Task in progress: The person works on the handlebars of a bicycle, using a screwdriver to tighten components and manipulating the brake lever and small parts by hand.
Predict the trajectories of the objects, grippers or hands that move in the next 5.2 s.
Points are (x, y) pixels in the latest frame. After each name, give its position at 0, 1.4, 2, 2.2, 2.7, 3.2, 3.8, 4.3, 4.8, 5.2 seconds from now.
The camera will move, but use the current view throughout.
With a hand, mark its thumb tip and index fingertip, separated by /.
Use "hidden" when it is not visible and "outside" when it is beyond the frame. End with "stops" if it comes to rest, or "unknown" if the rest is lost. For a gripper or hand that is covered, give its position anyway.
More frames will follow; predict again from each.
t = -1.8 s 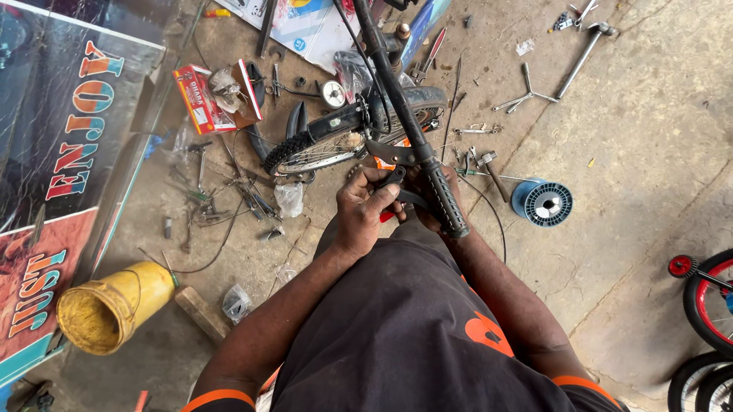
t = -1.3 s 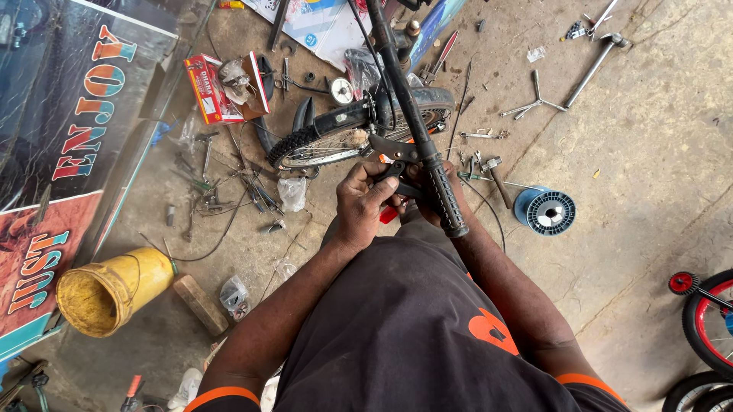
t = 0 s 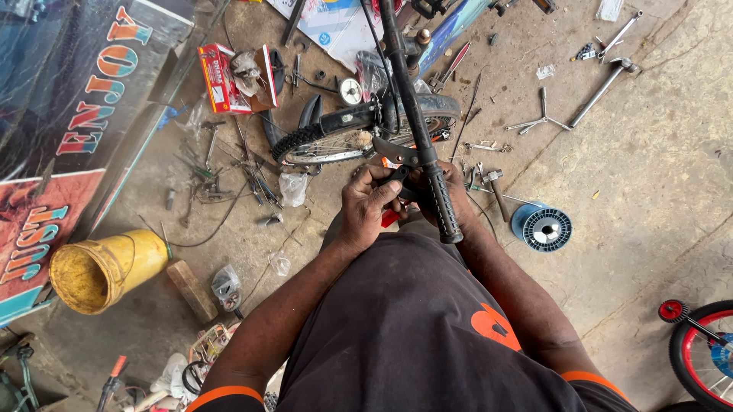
blue bicycle with black handlebar: (395, 87) (409, 99) (408, 101) (409, 100) (426, 93) (453, 102) (477, 102) stops
black brake lever: (403, 187) (406, 193) (400, 207) (390, 206) (374, 198) (361, 187) (366, 183) (394, 199) (417, 208) (424, 208)
red screwdriver: (389, 217) (410, 215) (411, 212) (403, 213) (409, 200) hidden hidden hidden hidden hidden
left hand: (396, 185)/(397, 181) (400, 185)/(402, 177) (391, 173)/(397, 179) (385, 170)/(392, 180) (390, 172)/(404, 178) (395, 171)/(406, 181) (400, 161)/(410, 175) (400, 149)/(409, 160) (415, 157)/(411, 164) (422, 162)/(421, 167)
right hand: (418, 173)/(412, 174) (415, 176)/(413, 177) (416, 179)/(411, 179) (413, 180)/(409, 179) (408, 183)/(410, 177) (407, 181)/(416, 177) (425, 179)/(433, 171) (426, 174)/(432, 163) (433, 173)/(434, 166) (433, 175)/(436, 163)

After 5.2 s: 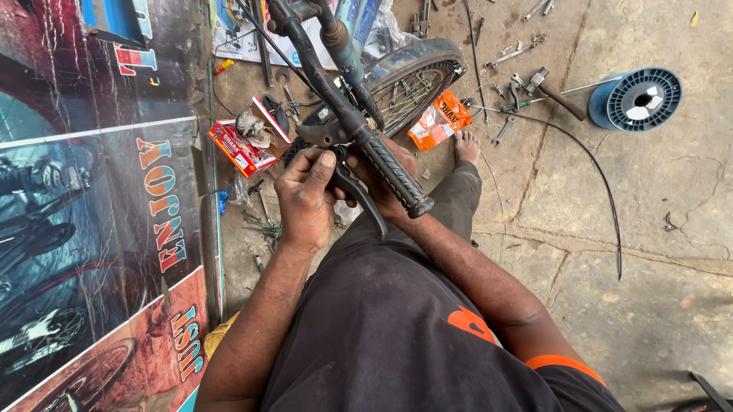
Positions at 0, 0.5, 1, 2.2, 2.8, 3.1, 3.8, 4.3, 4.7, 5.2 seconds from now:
blue bicycle with black handlebar: (346, 64) (352, 62) (355, 66) (353, 59) (356, 59) (361, 62) (338, 79) (338, 79) (341, 93) (353, 64)
black brake lever: (361, 196) (361, 191) (358, 184) (380, 180) (395, 179) (389, 180) (356, 205) (356, 205) (356, 205) (381, 185)
red screwdriver: hidden hidden (373, 198) (381, 195) (391, 194) (400, 202) (367, 207) (321, 216) hidden hidden
left hand: (327, 157)/(335, 159) (333, 154)/(336, 160) (338, 148)/(354, 150) (367, 145)/(345, 149) (386, 148)/(356, 141) (379, 140)/(355, 143) (248, 218)/(280, 189) (249, 268)/(271, 232) (317, 186)/(338, 180) (367, 151)/(386, 152)
right hand: (351, 160)/(354, 146) (357, 163)/(350, 159) (362, 152)/(360, 153) (395, 152)/(388, 144) (402, 154)/(390, 150) (387, 151)/(391, 152) (410, 140)/(402, 125) (300, 265)/(274, 263) (334, 170)/(329, 158) (354, 132)/(346, 125)

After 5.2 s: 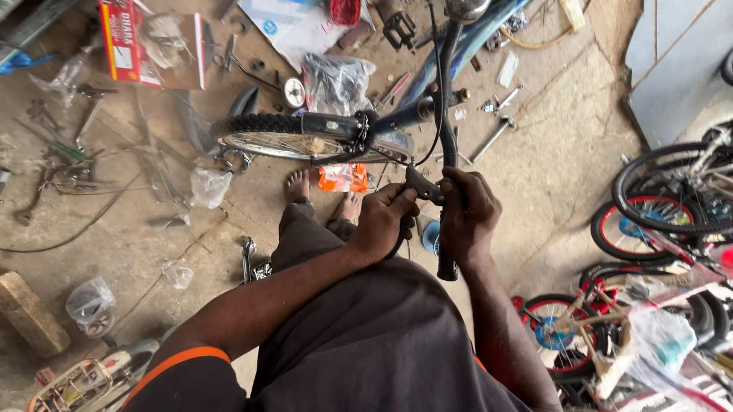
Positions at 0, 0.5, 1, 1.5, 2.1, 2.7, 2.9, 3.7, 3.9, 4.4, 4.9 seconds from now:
blue bicycle with black handlebar: (415, 113) (414, 111) (406, 112) (405, 110) (411, 114) (404, 109) (405, 110) (398, 104) (397, 104) (397, 99) (382, 81)
black brake lever: (402, 224) (407, 218) (403, 213) (408, 215) (411, 211) (407, 220) (411, 224) (396, 208) (383, 207) (383, 214) (400, 204)
red screwdriver: hidden hidden hidden (489, 210) (500, 207) (536, 185) (548, 177) (460, 202) (439, 207) (449, 270) (464, 260)
left hand: (412, 191)/(420, 202) (409, 188)/(420, 195) (403, 182)/(416, 189) (402, 180)/(414, 190) (410, 185)/(423, 195) (403, 185)/(417, 197) (407, 196)/(419, 210) (392, 199)/(404, 210) (386, 207)/(395, 217) (381, 200)/(396, 229) (368, 170)/(376, 183)
right hand: (450, 182)/(447, 172) (434, 186)/(431, 175) (435, 181)/(433, 171) (426, 183)/(426, 171) (428, 191)/(422, 179) (421, 186)/(422, 170) (422, 186)/(415, 178) (425, 167)/(410, 157) (432, 185)/(435, 168) (407, 228)/(421, 183) (424, 214)/(436, 169)

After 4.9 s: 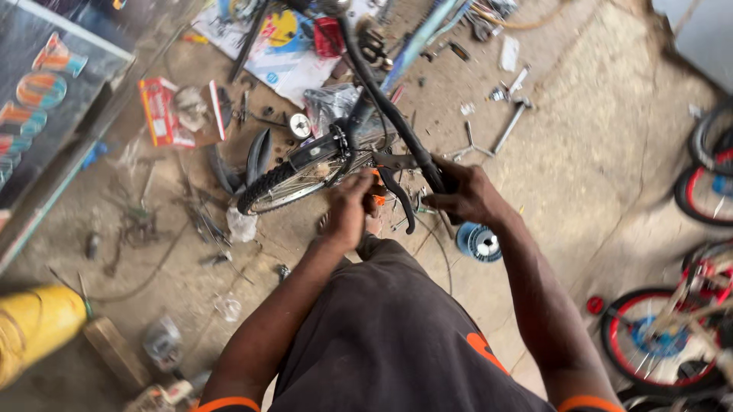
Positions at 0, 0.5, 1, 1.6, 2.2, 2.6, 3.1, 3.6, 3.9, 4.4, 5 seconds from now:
blue bicycle with black handlebar: (371, 98) (362, 94) (365, 102) (364, 105) (355, 102) (356, 83) (379, 88) (379, 95) (382, 96) (387, 94) (374, 86)
black brake lever: (402, 197) (388, 187) (416, 193) (402, 188) (422, 193) (446, 171) (446, 165) (439, 173) (450, 170) stops
red screwdriver: (477, 237) (489, 224) (506, 212) (508, 204) (511, 196) (481, 207) (453, 218) (452, 229) (444, 222) (440, 250) (436, 282)
left hand: (368, 174)/(379, 185) (285, 173)/(288, 179) (253, 203)/(254, 208) (261, 199)/(267, 192) (299, 180)/(308, 180) (407, 114)/(409, 102) (436, 109)/(436, 103) (446, 113)/(445, 98) (448, 115)/(448, 110) (452, 109)/(449, 108) (397, 167)/(401, 171)
right hand: (428, 202)/(431, 158) (415, 189)/(429, 169) (436, 186)/(445, 165) (419, 188)/(436, 169) (440, 181)/(452, 168) (482, 167)/(492, 167) (472, 170)/(462, 175) (462, 178)/(456, 175) (468, 171)/(462, 172) (464, 181)/(464, 179) (499, 231)/(487, 232)

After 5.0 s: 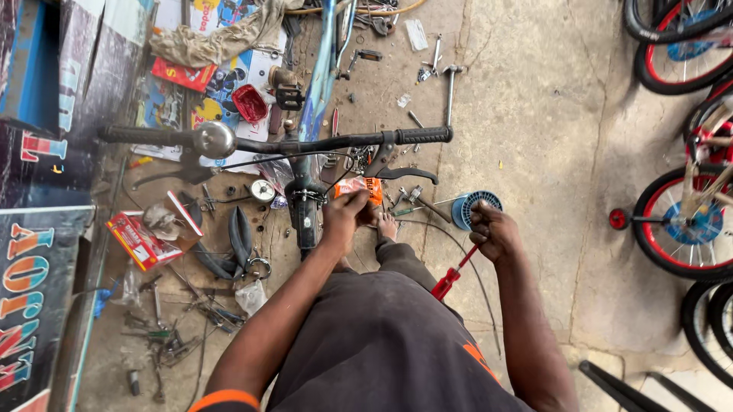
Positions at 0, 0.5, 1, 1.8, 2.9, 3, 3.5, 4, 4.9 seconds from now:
blue bicycle with black handlebar: (307, 137) (297, 150) (287, 152) (281, 164) (281, 156) (284, 158) (284, 155) (282, 158) (270, 163)
black brake lever: (409, 173) (408, 180) (401, 181) (405, 185) stops
red screwdriver: (454, 275) (446, 257) (477, 229) (460, 214) (437, 224) (433, 218) (408, 205) (406, 205) (411, 196)
left hand: (364, 195)/(370, 196) (375, 174)/(382, 168) (362, 163)/(372, 162) (373, 173)/(384, 172) (377, 166)/(389, 165) (377, 166)/(388, 166) (370, 167)/(383, 167) (373, 171)/(386, 180) (380, 194)/(386, 171)
right hand: (488, 200)/(478, 206) (440, 254)/(433, 258) (460, 237)/(466, 221) (443, 237)/(450, 211) (448, 255)/(447, 205) (453, 251)/(448, 206) (436, 233)/(422, 208) (434, 230)/(420, 206) (445, 218)/(432, 192)

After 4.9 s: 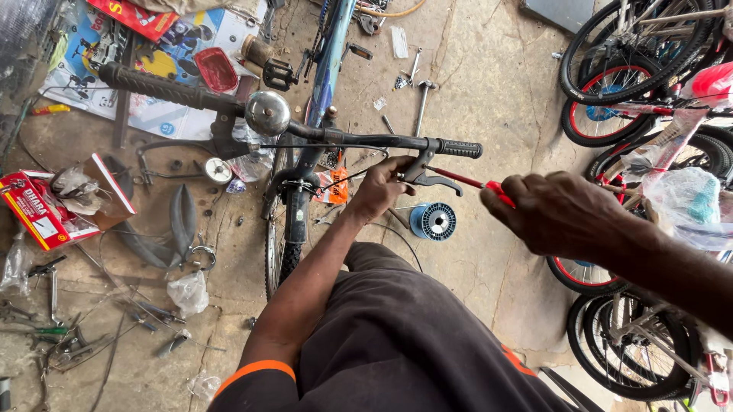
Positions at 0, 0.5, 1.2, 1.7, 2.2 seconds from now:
blue bicycle with black handlebar: (314, 135) (321, 133) (323, 136) (324, 134) (327, 126)
black brake lever: (438, 181) (447, 179) (450, 186) (450, 182) (453, 173)
red screwdriver: (475, 184) (489, 168) (491, 175) (488, 183) (492, 178)
left hand: (413, 185)/(417, 163) (442, 176)/(424, 170) (444, 182)/(426, 173) (445, 178)/(429, 168) (432, 178)/(431, 174)
right hand: (513, 206)/(497, 183) (513, 189)/(519, 163) (523, 184)/(521, 158) (520, 206)/(514, 180) (525, 218)/(502, 185)

